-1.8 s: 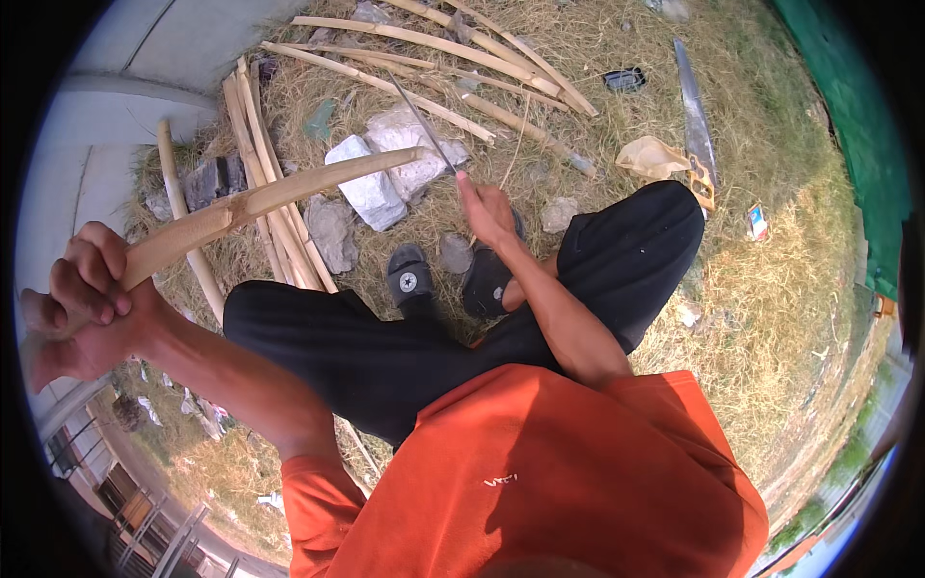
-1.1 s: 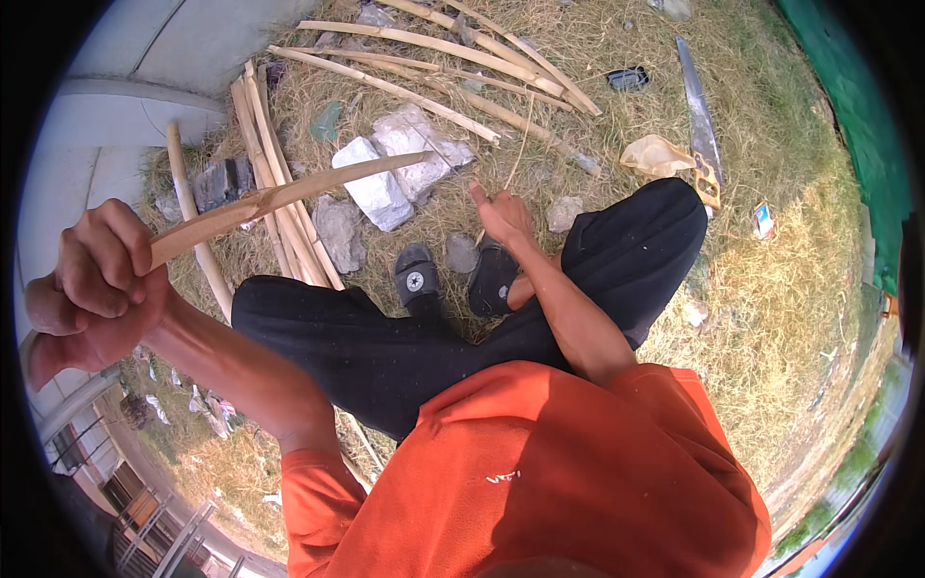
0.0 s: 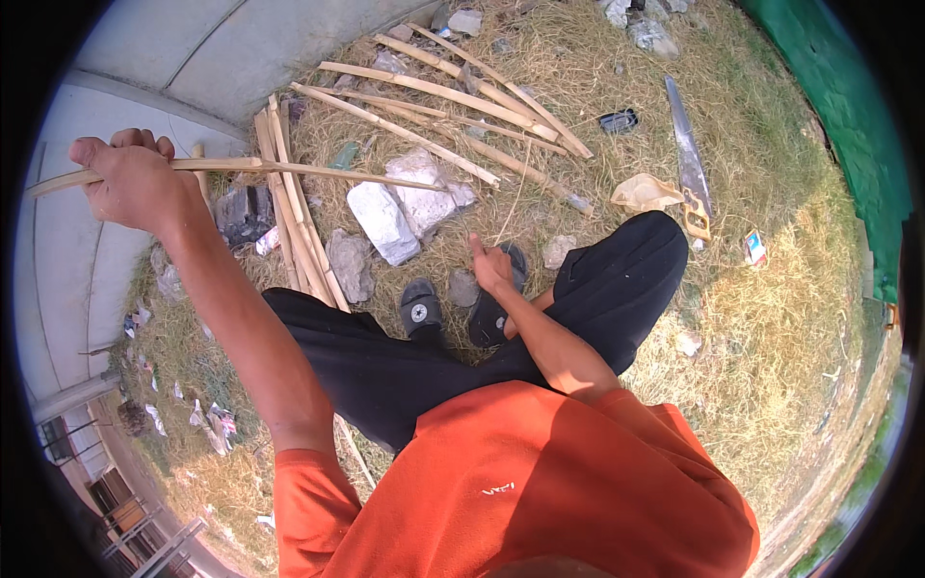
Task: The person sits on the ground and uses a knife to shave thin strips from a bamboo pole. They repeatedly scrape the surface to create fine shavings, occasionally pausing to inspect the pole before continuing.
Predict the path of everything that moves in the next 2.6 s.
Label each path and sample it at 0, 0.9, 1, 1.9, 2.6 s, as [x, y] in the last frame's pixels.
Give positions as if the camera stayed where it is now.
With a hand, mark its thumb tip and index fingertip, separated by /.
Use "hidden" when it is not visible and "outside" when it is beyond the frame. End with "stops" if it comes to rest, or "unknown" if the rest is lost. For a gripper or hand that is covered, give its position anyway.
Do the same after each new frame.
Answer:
long knife with wooden handle: hidden [538, 173] [526, 167] [365, 118] [386, 173]
split bamboo strip: [260, 165] [394, 130] stops
split bamboo strip: hidden [301, 201] [298, 204] [324, 117] [255, 193]
left hand: [75, 155]/[108, 151] [346, 281]/[315, 283] [346, 283]/[318, 284] [409, 252]/[379, 227] [118, 184]/[158, 107]
right hand: [473, 230]/[479, 257] [538, 198]/[513, 219] [528, 194]/[505, 218] [362, 205]/[388, 199] [431, 252]/[425, 232]

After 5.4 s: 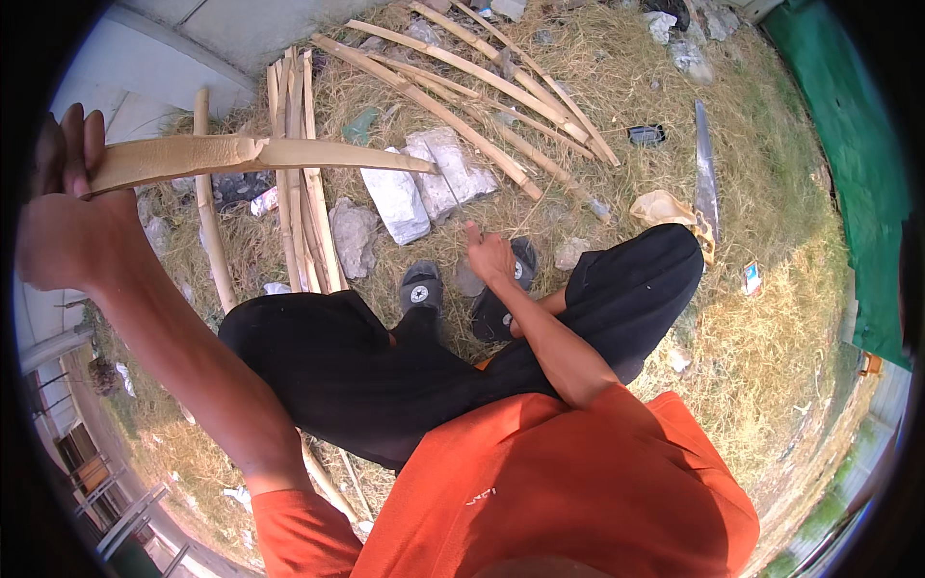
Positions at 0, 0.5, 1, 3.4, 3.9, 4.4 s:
long knife with wooden handle: hidden [448, 181] [392, 152] [393, 166] [400, 199] [404, 191]
split bamboo strip: hidden [197, 189] [139, 246] hidden hidden [175, 192]
right hand: [475, 220]/[481, 243] [473, 219]/[476, 248] [435, 207]/[440, 243] [420, 218]/[427, 250] [424, 224]/[436, 243] [431, 216]/[451, 242]

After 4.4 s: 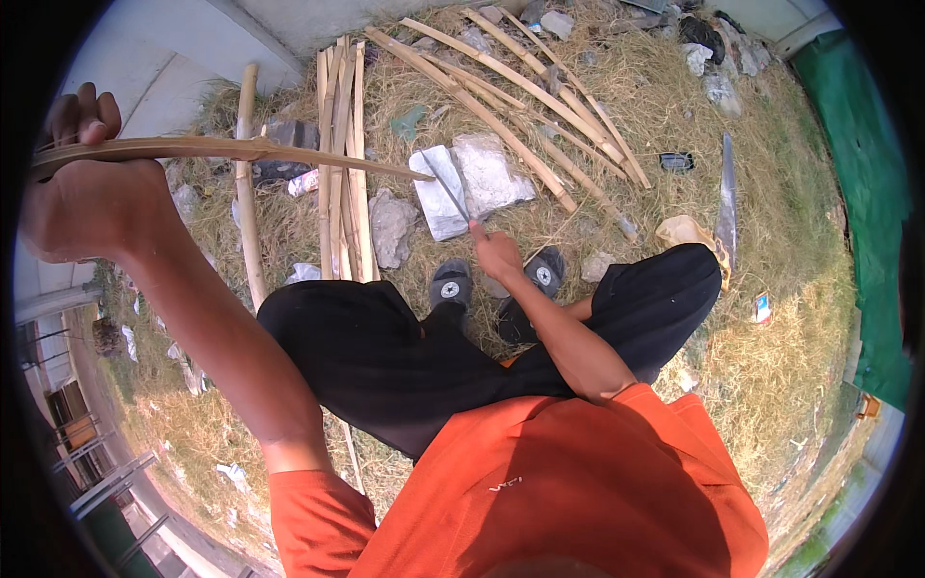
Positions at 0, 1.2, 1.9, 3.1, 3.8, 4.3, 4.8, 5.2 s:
long knife with wooden handle: [449, 192] outside [542, 79] [411, 146] [475, 133] [410, 187] [404, 150] [411, 178]
split bamboo strip: [257, 149] [510, 84] [245, 81] [257, 171] [270, 172] [278, 168] [281, 180] [271, 162]
right hand: [474, 219]/[488, 245] [531, 68]/[533, 68] [492, 179]/[491, 179] [482, 255]/[460, 301] [529, 233]/[500, 280] [466, 249]/[478, 296] [480, 244]/[485, 291] [472, 234]/[489, 287]

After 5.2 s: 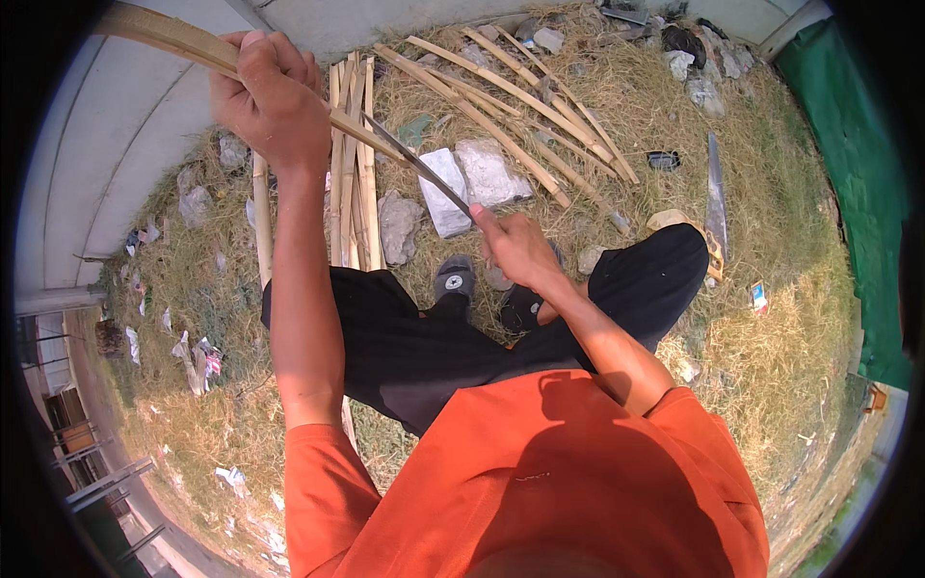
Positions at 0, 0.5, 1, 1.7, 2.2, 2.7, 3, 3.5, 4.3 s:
long knife with wooden handle: [426, 173] [420, 147] [492, 134] [442, 201] [468, 212] [421, 204] [460, 172] [455, 183] [435, 161]
split bamboo strip: [335, 118] [331, 133] [320, 154] [330, 149] [329, 151] [331, 146] [332, 147] [333, 139] [325, 140]
left hand: [258, 35]/[269, 54] [253, 59]/[264, 78] [223, 111]/[242, 115] [233, 113]/[240, 119] [235, 114]/[242, 112] [233, 53]/[227, 98] [255, 37]/[226, 92] [262, 29]/[227, 86] [253, 47]/[230, 97]
right hand: [478, 222]/[493, 272] [462, 241]/[473, 266] [518, 233]/[493, 273] [469, 234]/[476, 261] [483, 230]/[492, 251] [452, 256]/[455, 281] [478, 243]/[472, 259] [476, 247]/[474, 261] [477, 239]/[481, 283]

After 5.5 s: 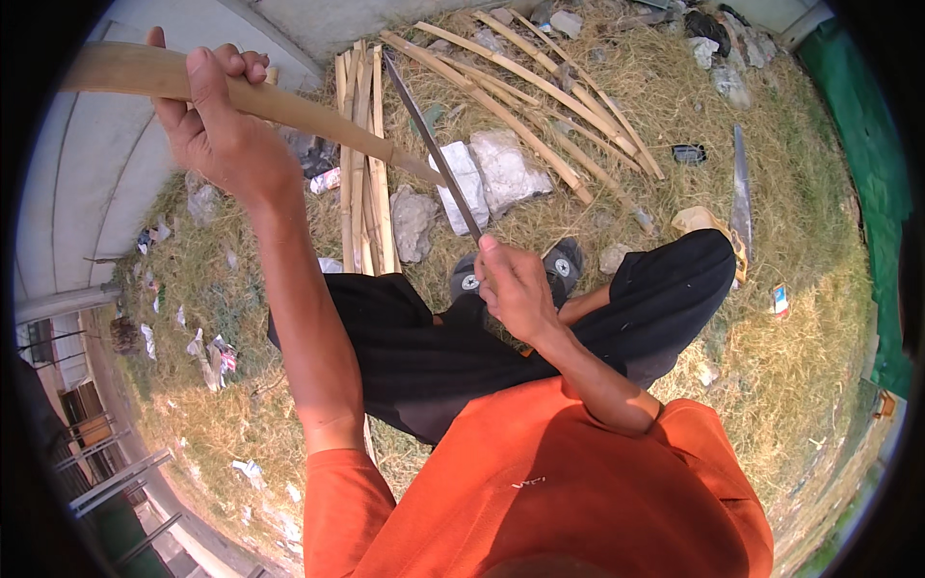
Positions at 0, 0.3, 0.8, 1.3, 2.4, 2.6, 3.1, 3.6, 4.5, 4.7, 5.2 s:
long knife with wooden handle: [435, 152] [431, 140] [455, 132] [477, 136] [492, 209] [522, 186] [461, 194] [443, 174] [469, 207] [498, 150] [476, 214]
split bamboo strip: [289, 110] [330, 121] [360, 129] [365, 124] [337, 121] [322, 129] [324, 145] [317, 132] [329, 143] [332, 138] [341, 124]
left hand: [197, 54]/[184, 34] [238, 46]/[238, 35] [246, 53]/[231, 66] [236, 51]/[206, 62] [199, 53]/[223, 41] [158, 93]/[207, 59] [172, 137]/[163, 94] [195, 101]/[191, 91] [247, 84]/[236, 72] [244, 90]/[233, 75] [253, 80]/[242, 62]
right hand: [487, 240]/[484, 280] [483, 230]/[480, 277] [506, 225]/[488, 269] [525, 219]/[497, 260] [521, 246]/[520, 291] [567, 235]/[540, 294] [530, 264]/[499, 300] [517, 271]/[489, 299] [511, 261]/[510, 304] [512, 263]/[505, 304] [510, 266]/[515, 304]

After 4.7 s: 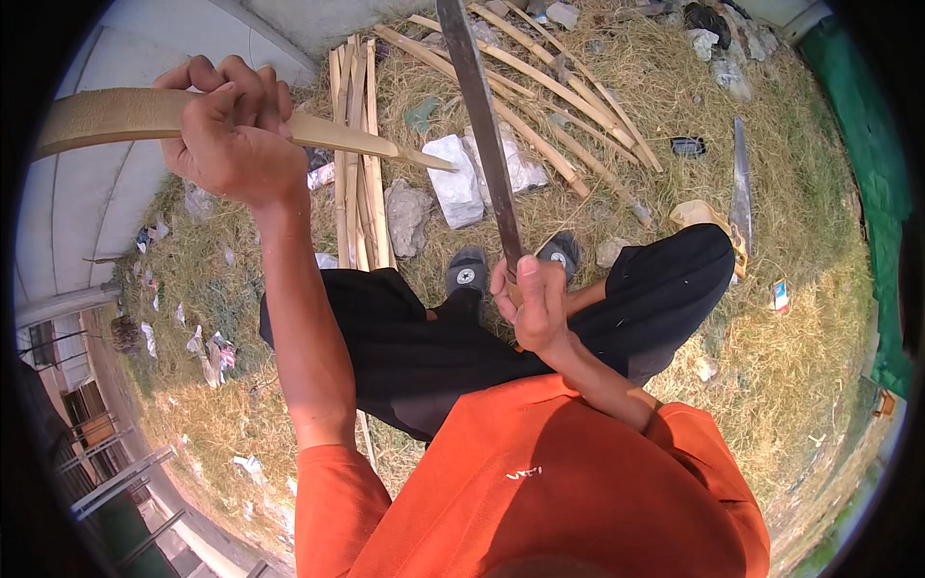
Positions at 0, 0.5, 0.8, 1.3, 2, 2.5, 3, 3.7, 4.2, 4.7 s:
long knife with wooden handle: [487, 137] [466, 203] [435, 206] [466, 169] [443, 165] [476, 143] [451, 208] [592, 193] [502, 193] [534, 192]
split bamboo strip: [306, 131] [316, 115] [324, 117] [318, 117] [314, 122] [322, 122] [391, 101] [514, 98] stops
split bamboo strip: hidden hidden hidden hidden hidden hidden hidden [385, 150] [370, 158] [349, 139]
left hand: [223, 89]/[213, 74] [231, 78]/[221, 61] [232, 78]/[221, 68] [220, 82]/[220, 91] [232, 93]/[218, 103] [236, 91]/[219, 92] [221, 59]/[203, 76] [404, 76]/[384, 77] [387, 228]/[368, 226] [363, 153]/[357, 166]
right hand: [501, 252]/[495, 294] [500, 255]/[506, 293] [488, 263]/[491, 302] [498, 248]/[493, 289] [494, 236]/[504, 282] [495, 258]/[490, 293] [488, 256]/[493, 290] [610, 265]/[585, 299] [545, 238]/[550, 273] [567, 216]/[570, 251]

